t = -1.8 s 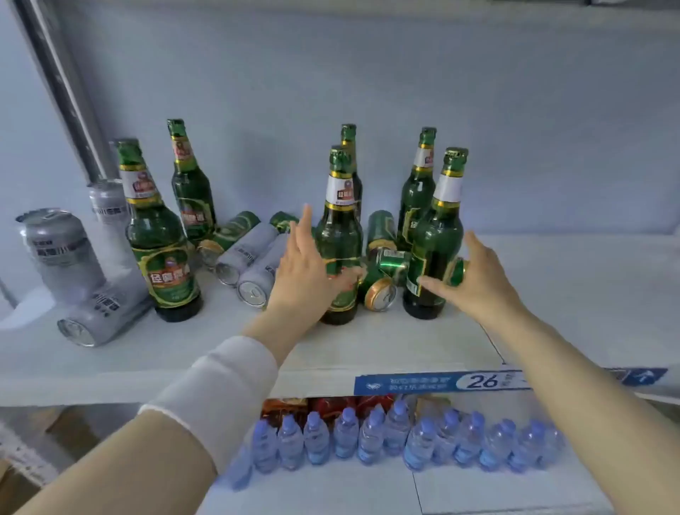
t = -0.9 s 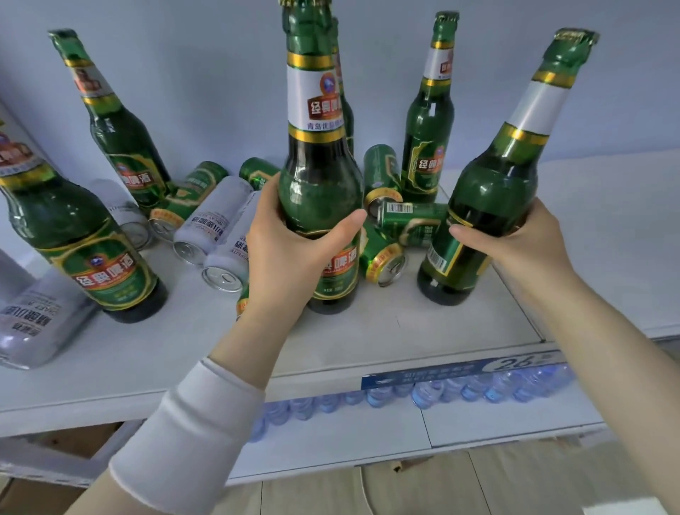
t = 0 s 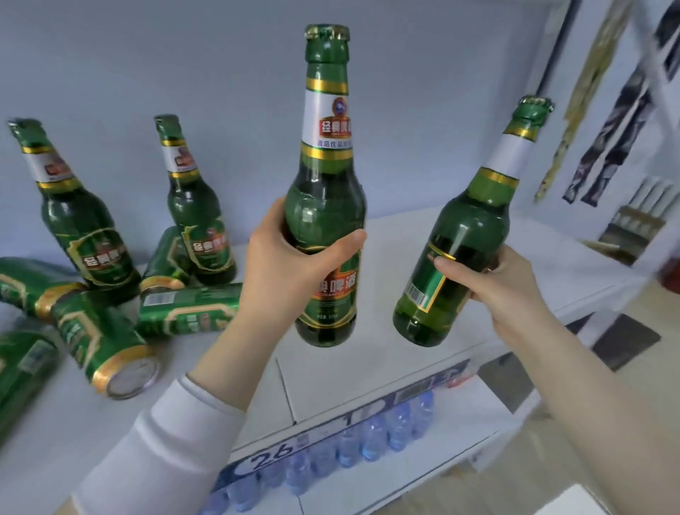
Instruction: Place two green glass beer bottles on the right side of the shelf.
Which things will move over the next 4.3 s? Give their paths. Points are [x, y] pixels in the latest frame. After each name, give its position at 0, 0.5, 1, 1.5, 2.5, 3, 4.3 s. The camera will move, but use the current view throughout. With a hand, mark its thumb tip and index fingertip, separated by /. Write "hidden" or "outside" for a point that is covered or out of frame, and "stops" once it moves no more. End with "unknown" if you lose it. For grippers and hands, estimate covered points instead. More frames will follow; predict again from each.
green glass beer bottle: [326, 207] [499, 172] [493, 173] [477, 169] [480, 166] [484, 166] [484, 170]
green glass beer bottle: [469, 234] [603, 199] [565, 168] [524, 165] [506, 163] [507, 163] [510, 170]
left hand: [361, 237]/[328, 205] [539, 186]/[501, 166] [523, 180]/[490, 165] [504, 172]/[474, 160] [501, 144]/[486, 134] [506, 144]/[490, 132] [494, 219]/[475, 200]
right hand: [432, 263]/[452, 238] [570, 229]/[584, 205] [540, 188]/[559, 169] [506, 178]/[523, 164] [492, 200]/[505, 183] [498, 200]/[505, 182] [529, 230]/[530, 206]

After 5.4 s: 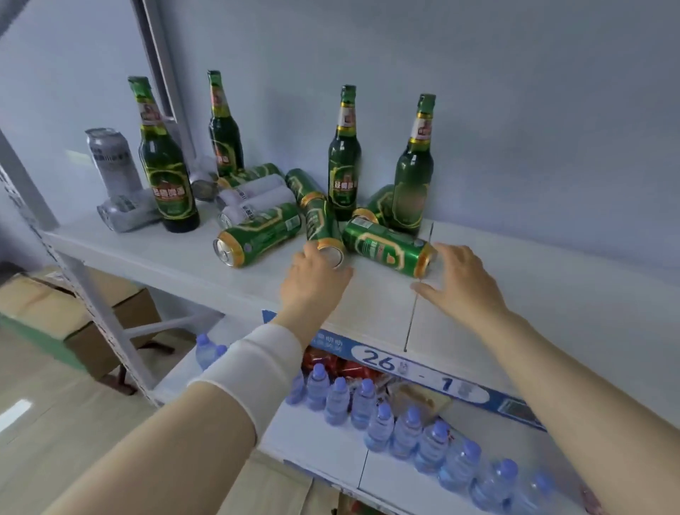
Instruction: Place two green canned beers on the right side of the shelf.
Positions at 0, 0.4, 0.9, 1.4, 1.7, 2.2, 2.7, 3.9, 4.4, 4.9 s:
green beer can: [324, 228] [322, 222] [319, 213] [317, 218] [321, 224] [425, 151] [651, 219] [677, 251] outside outside
green beer can: [388, 247] [389, 247] [398, 232] [378, 227] [385, 232] [505, 245] outside outside outside outside
left hand: [352, 265]/[316, 246] [351, 242]/[308, 224] [326, 217]/[321, 180] [339, 204]/[330, 167] [331, 240]/[324, 208] [452, 153]/[425, 127] outside/[650, 190] outside outside outside
right hand: [411, 282]/[433, 243] [391, 270]/[412, 232] [387, 239]/[400, 191] [359, 216]/[384, 170] [348, 252]/[385, 224] [469, 266]/[499, 245] outside outside outside outside

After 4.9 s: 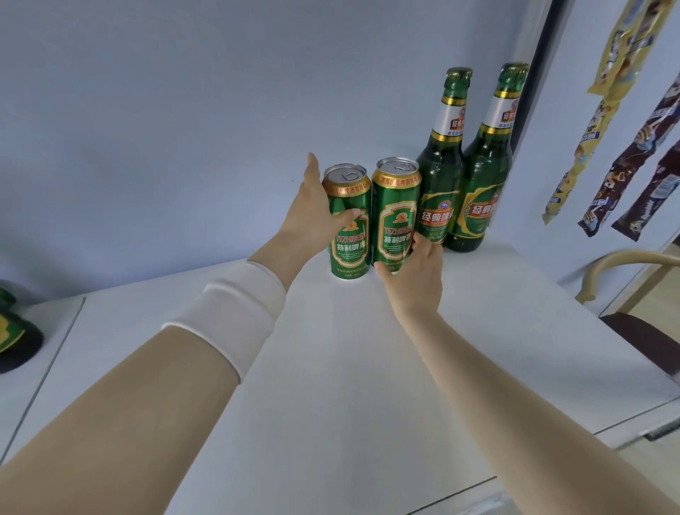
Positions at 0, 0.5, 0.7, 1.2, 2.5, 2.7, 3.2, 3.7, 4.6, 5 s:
green beer can: [394, 214] [393, 200] stops
green beer can: outside outside outside outside outside outside outside outside outside [316, 256]
green beer can: outside outside outside outside outside outside outside outside [263, 458] [440, 310]
left hand: [356, 208]/[311, 153] [260, 332]/[250, 293] [166, 406]/[153, 358] outside outside outside outside outside outside [347, 289]/[275, 224]
right hand: [377, 263]/[415, 237] [316, 340]/[333, 295] [229, 393]/[250, 336] outside outside outside outside outside outside/[294, 430] [410, 367]/[439, 307]

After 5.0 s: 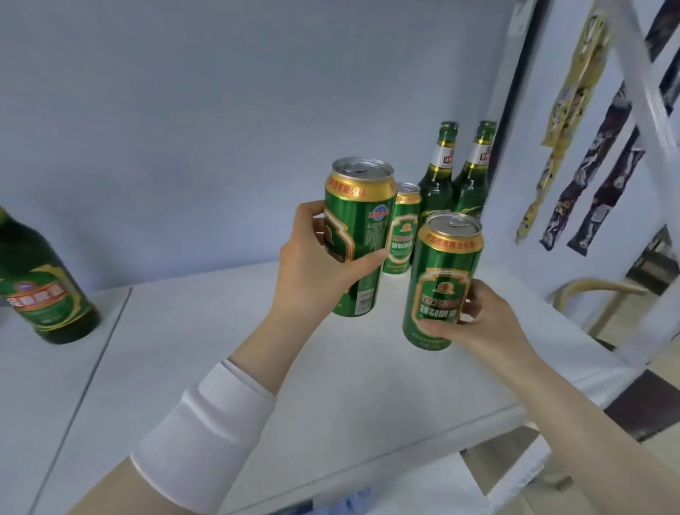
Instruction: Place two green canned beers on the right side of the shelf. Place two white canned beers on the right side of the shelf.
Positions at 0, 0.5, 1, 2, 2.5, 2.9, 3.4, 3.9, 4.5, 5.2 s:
green beer can: [356, 238] [375, 264] [386, 257] [382, 254] stops
green beer can: [441, 281] [426, 255] [426, 250] [417, 245] stops
left hand: [382, 255]/[335, 211] [404, 270]/[360, 244] [390, 239]/[374, 192] [390, 239]/[391, 203] [371, 277]/[346, 233] [207, 407]/[190, 366] outside outside outside outside
right hand: [419, 326]/[438, 286] [412, 289]/[424, 255] [416, 293]/[427, 255] [404, 285]/[421, 253] [411, 323]/[428, 279] [266, 401]/[275, 348] outside outside outside outside

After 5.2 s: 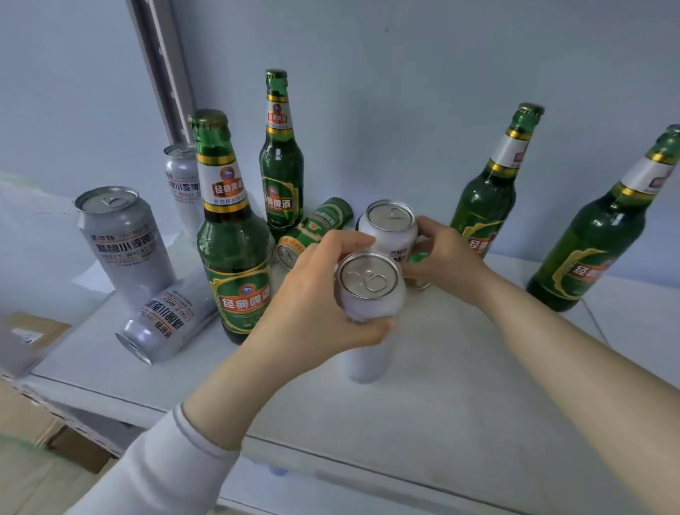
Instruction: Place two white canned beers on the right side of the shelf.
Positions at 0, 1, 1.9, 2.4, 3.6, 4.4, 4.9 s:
white beer can: [369, 316] [403, 276] outside outside outside stops
white beer can: [387, 236] [476, 289] outside outside outside outside outside
left hand: [395, 328]/[379, 244] [449, 317]/[415, 247] outside outside outside outside outside
right hand: [381, 265]/[390, 229] [448, 320]/[480, 284] outside outside outside outside outside

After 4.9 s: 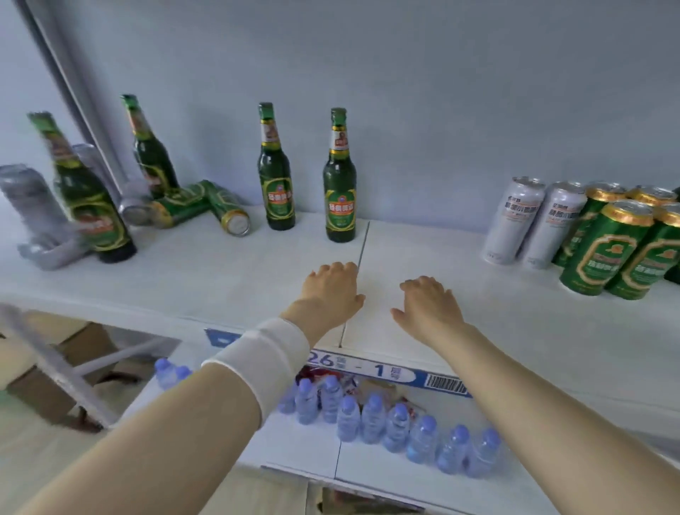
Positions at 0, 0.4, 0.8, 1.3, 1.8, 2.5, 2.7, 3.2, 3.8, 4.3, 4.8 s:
white beer can: [32, 202] [32, 202] [32, 202] [32, 202] [26, 204] [28, 207] [5, 207] outside [328, 247] [494, 244] [516, 246]
white beer can: [53, 251] [53, 251] [53, 251] [53, 251] [1, 223] [49, 233] [51, 242] [113, 292] [458, 347] [570, 280] [558, 262]
left hand: [361, 291]/[350, 265] [119, 311]/[117, 283] outside [12, 183]/outside [27, 198]/[21, 174] [27, 201]/[24, 185] [6, 200]/[3, 183] outside [345, 248]/[334, 214] [519, 244]/[500, 212] [536, 249]/[520, 219]
right hand: [392, 305]/[403, 285] [136, 317]/[165, 293] [31, 293]/[41, 256] [69, 274]/[36, 246] outside [5, 264]/[53, 240] [13, 273]/[47, 253] [51, 339]/[110, 314] [401, 382]/[432, 372] [531, 303]/[573, 292] [530, 288]/[570, 271]

